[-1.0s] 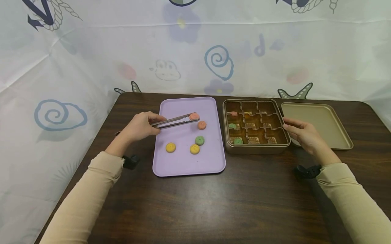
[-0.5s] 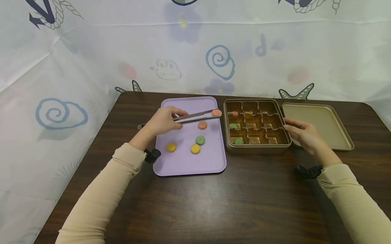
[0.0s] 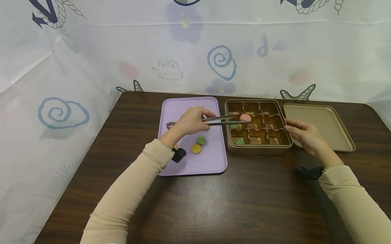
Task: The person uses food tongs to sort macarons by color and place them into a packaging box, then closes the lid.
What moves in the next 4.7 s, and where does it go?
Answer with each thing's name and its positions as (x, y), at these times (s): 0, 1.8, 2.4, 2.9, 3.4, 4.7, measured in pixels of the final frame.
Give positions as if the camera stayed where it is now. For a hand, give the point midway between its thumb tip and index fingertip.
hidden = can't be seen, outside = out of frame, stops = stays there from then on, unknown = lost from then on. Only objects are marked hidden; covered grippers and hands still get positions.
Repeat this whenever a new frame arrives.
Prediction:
metal food tongs: (208, 121) (200, 119) (172, 123) (166, 129) (168, 131) (169, 127)
pink macaron: (246, 118) (253, 126) stops
left hand: (204, 122) (198, 118) (169, 123) (164, 129) (165, 132) (166, 127)

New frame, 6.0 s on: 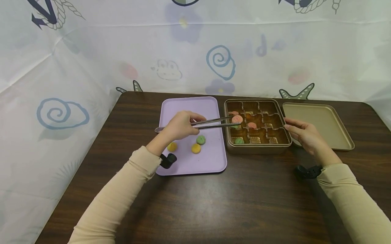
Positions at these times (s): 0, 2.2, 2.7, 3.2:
metal food tongs: (197, 125) (199, 128) (181, 130) (168, 134)
pink macaron: (237, 120) (255, 140) stops
left hand: (194, 126) (196, 128) (178, 130) (166, 135)

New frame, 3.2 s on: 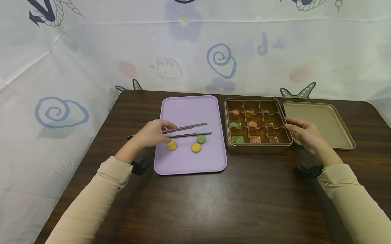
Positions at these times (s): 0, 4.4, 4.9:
metal food tongs: (168, 134) (222, 111) (231, 111)
green macaron: (201, 140) (257, 106) (264, 105)
left hand: (166, 134) (218, 112) (227, 111)

